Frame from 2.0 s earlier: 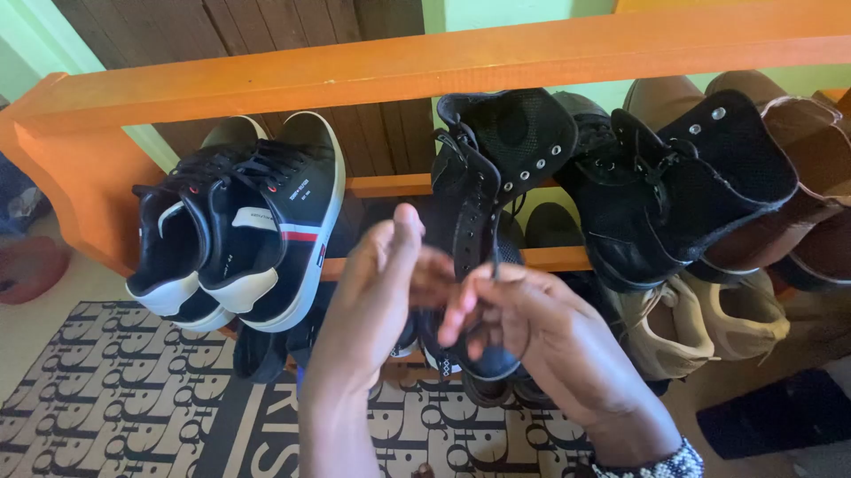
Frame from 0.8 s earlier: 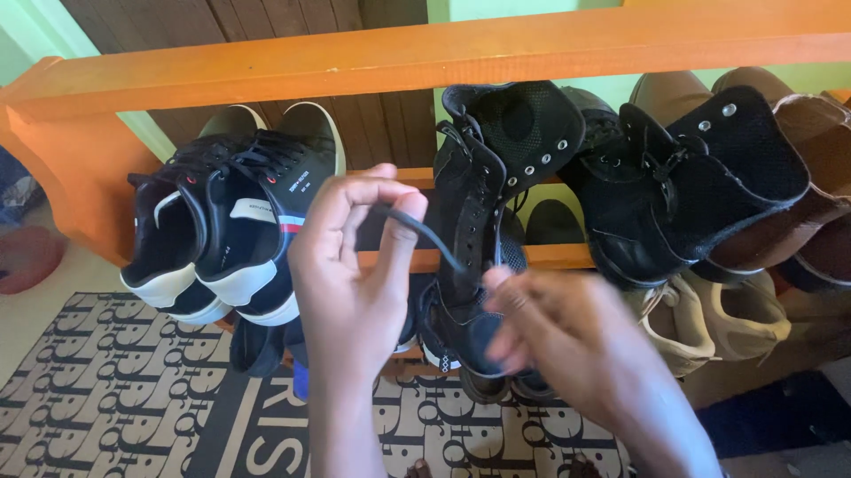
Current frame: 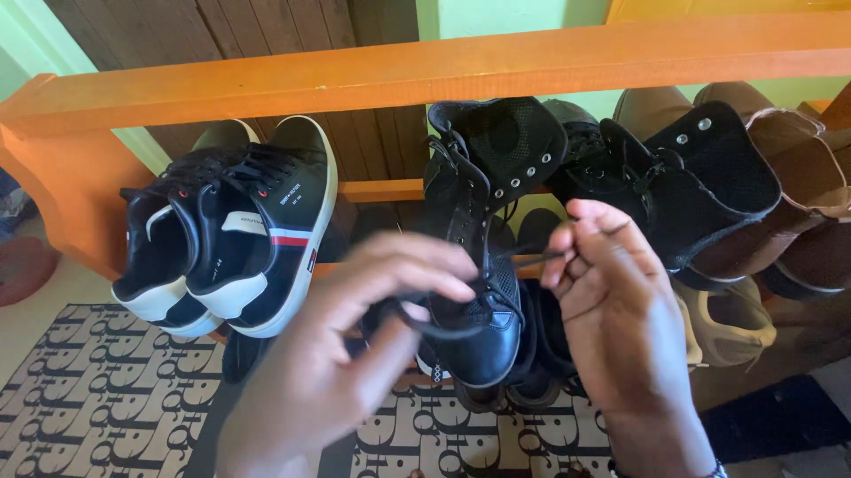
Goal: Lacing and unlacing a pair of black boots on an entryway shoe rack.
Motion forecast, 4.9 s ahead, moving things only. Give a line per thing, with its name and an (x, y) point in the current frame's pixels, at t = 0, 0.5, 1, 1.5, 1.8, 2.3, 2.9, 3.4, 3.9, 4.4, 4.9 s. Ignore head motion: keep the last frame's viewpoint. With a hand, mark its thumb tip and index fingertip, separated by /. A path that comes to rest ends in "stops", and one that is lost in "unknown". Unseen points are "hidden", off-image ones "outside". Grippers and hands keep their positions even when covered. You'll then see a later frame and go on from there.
black lace-up boot: (476, 232) (476, 232) (476, 232) (476, 232) (479, 230) (478, 236) (489, 245) (488, 252) (514, 235) (511, 244) (485, 230)
black shoelace: (459, 312) (466, 284) (439, 285) (460, 289) (462, 289) (472, 306) (474, 322) (474, 315) (490, 319) (497, 322) (474, 288)
left hand: (430, 305)/(460, 295) (444, 248)/(480, 263) (427, 254)/(430, 240) (453, 279)/(453, 279) (449, 281)/(446, 278) (458, 281)/(457, 279) (463, 291)/(467, 275) (471, 285)/(462, 281) (482, 269)/(471, 270) (483, 294)/(471, 277) (459, 270)/(439, 246)
right hand: (590, 233)/(571, 210) (437, 361)/(431, 335) (436, 366)/(409, 342) (499, 281)/(496, 256) (481, 272)/(476, 245) (489, 282)/(487, 261) (489, 305)/(492, 274) (488, 284)/(496, 261) (507, 276)/(518, 252) (503, 274)/(520, 267) (481, 296)/(475, 270)

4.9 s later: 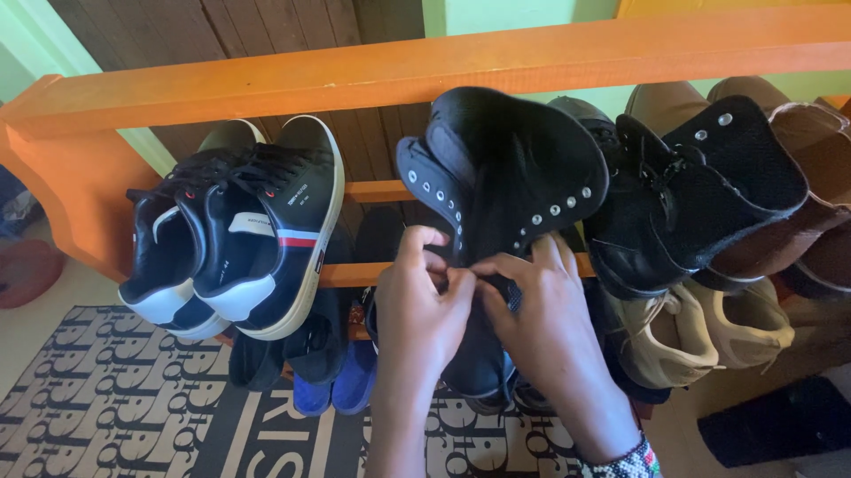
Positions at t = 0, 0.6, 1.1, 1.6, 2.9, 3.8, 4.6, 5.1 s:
black lace-up boot: (492, 226) (497, 237) (485, 230) (490, 228) (486, 231) (501, 233) (521, 213) (501, 233)
black shoelace: (479, 285) (517, 250) (482, 289) (527, 238) (495, 302) (511, 260) (497, 281) (501, 322)
left hand: (464, 267)/(444, 243) (463, 262)/(459, 254) (450, 257)/(448, 246) (453, 260)/(454, 252) (450, 258)/(447, 251) (462, 263)/(458, 259) (510, 296)/(481, 255) (482, 282)/(481, 274)
right hand: (487, 293)/(480, 267) (609, 213)/(601, 211) (479, 311)/(524, 304) (620, 204)/(610, 244) (508, 277)/(512, 302) (575, 224)/(563, 256) (493, 229)/(497, 273) (482, 302)/(490, 326)

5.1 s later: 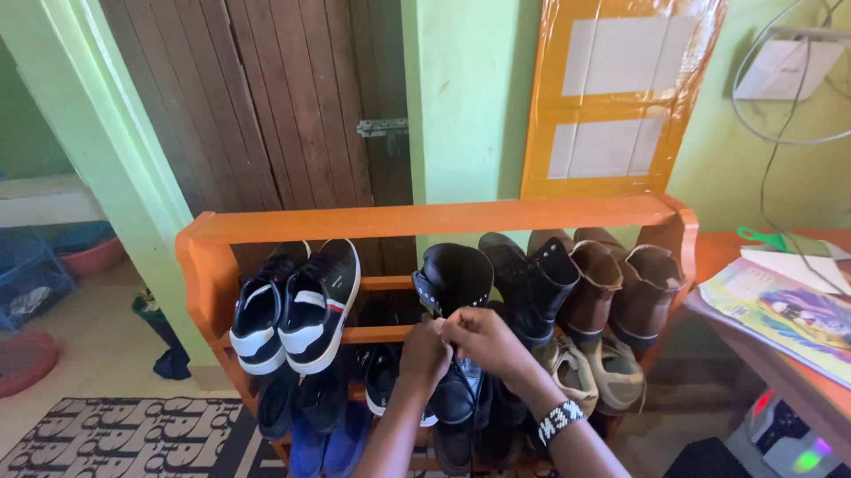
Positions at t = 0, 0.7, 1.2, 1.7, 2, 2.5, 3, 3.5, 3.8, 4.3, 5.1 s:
black lace-up boot: (456, 303) (455, 288) (455, 298) (463, 286) (462, 285) (439, 257) stops
black shoelace: (452, 339) (464, 328) (464, 328) (464, 328) (464, 328) (472, 276) (452, 191) (462, 303) (463, 306) (459, 291) (469, 271)
left hand: (446, 335)/(445, 331) (444, 290)/(413, 255) (435, 274)/(454, 236) (443, 257)/(451, 227) (453, 267)/(445, 231) (461, 263)/(460, 262) (429, 212)/(435, 221) (368, 300)/(367, 302) (414, 343)/(392, 345) (438, 310)/(433, 306) (465, 281)/(459, 263)
right hand: (442, 326)/(447, 342) (465, 258)/(484, 234) (464, 269)/(463, 265) (473, 246)/(465, 223) (465, 255)/(474, 223) (468, 225)/(460, 251) (493, 159)/(483, 153) (489, 326)/(488, 327) (491, 313)/(500, 301) (479, 292)/(480, 292) (465, 268)/(461, 256)

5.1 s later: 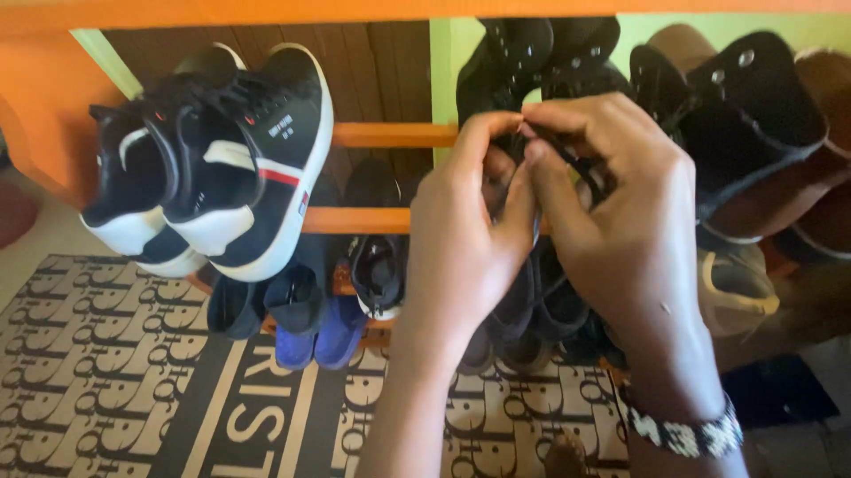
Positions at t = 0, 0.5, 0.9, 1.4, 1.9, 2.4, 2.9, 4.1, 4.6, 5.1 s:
black shoelace: (552, 146) (497, 165) (474, 185) (410, 136) (432, 62) (465, 170) (472, 213) (450, 203) (450, 221) (438, 232)
left hand: (533, 170)/(521, 125) (497, 157)/(503, 162) (484, 166)/(492, 175) (331, 134)/(373, 140) (129, 108)/(181, 92) (408, 164)/(415, 172) (489, 200)/(501, 182) (408, 192)/(400, 186) (499, 213)/(506, 239) (484, 284)/(483, 284)
right hand: (543, 138)/(535, 104) (519, 194)/(498, 159) (501, 205)/(501, 153) (494, 237)/(533, 235) (762, 108)/(677, 132) (523, 220)/(545, 199) (512, 199)/(504, 207) (659, 138)/(640, 96) (511, 170)/(500, 160) (451, 228)/(444, 209)

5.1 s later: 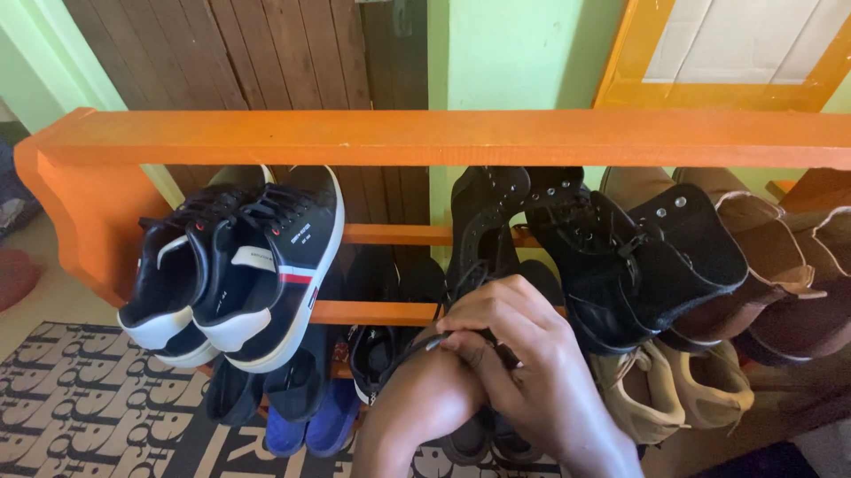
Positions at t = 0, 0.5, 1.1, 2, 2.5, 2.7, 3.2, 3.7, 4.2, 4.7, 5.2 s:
black lace-up boot: (483, 246) (483, 246) (483, 246) (483, 246) (483, 246) (483, 242) (484, 238) (486, 246) (488, 246) (491, 230) (491, 230)
black shoelace: (445, 335) (461, 280) (478, 274) (475, 271) (482, 268) (483, 267) (484, 271) (490, 282) (491, 275) (496, 239) (503, 218)
left hand: (485, 374)/(484, 373) (428, 257)/(456, 258) (438, 248)/(438, 246) (445, 244)/(447, 243) (462, 247)/(456, 239) (466, 246)/(459, 241) (486, 248)/(461, 251) (465, 250)/(454, 236) (473, 257)/(469, 250) (486, 232)/(487, 230) (497, 220)/(500, 215)
right hand: (457, 338)/(452, 322) (495, 287)/(493, 277) (521, 257)/(523, 251) (506, 258)/(505, 248) (508, 258)/(511, 248) (505, 248)/(506, 246) (488, 268)/(502, 253) (507, 264)/(525, 247) (499, 267)/(500, 256) (508, 246)/(507, 235) (511, 236)/(507, 219)

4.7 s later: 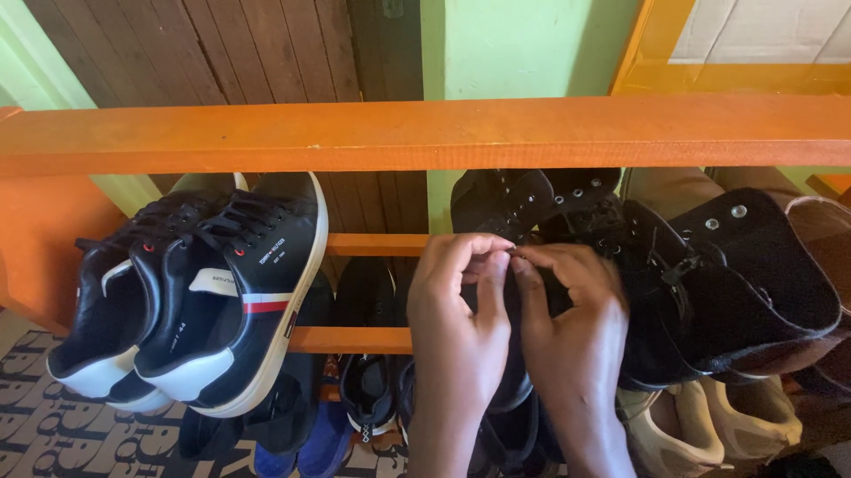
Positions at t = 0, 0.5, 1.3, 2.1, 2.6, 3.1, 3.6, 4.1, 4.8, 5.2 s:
black lace-up boot: (508, 252) (508, 252) (488, 274) (487, 293) (505, 323) outside outside outside (497, 313) (504, 329)
black shoelace: (512, 259) (524, 237) (533, 324) hidden hidden (717, 311) (548, 359) (495, 329) (495, 288) (499, 311)
left hand: (501, 252)/(502, 249) (518, 243)/(521, 236) (521, 321)/(439, 279) (513, 323)/(440, 290) (515, 302)/(456, 258) (567, 272)/(530, 295) (434, 325)/(445, 299) (276, 162)/(324, 185) (489, 273)/(456, 267) (482, 288)/(465, 295)
right hand: (526, 266)/(526, 252) (533, 259)/(527, 236) (598, 349)/(595, 332) unknown

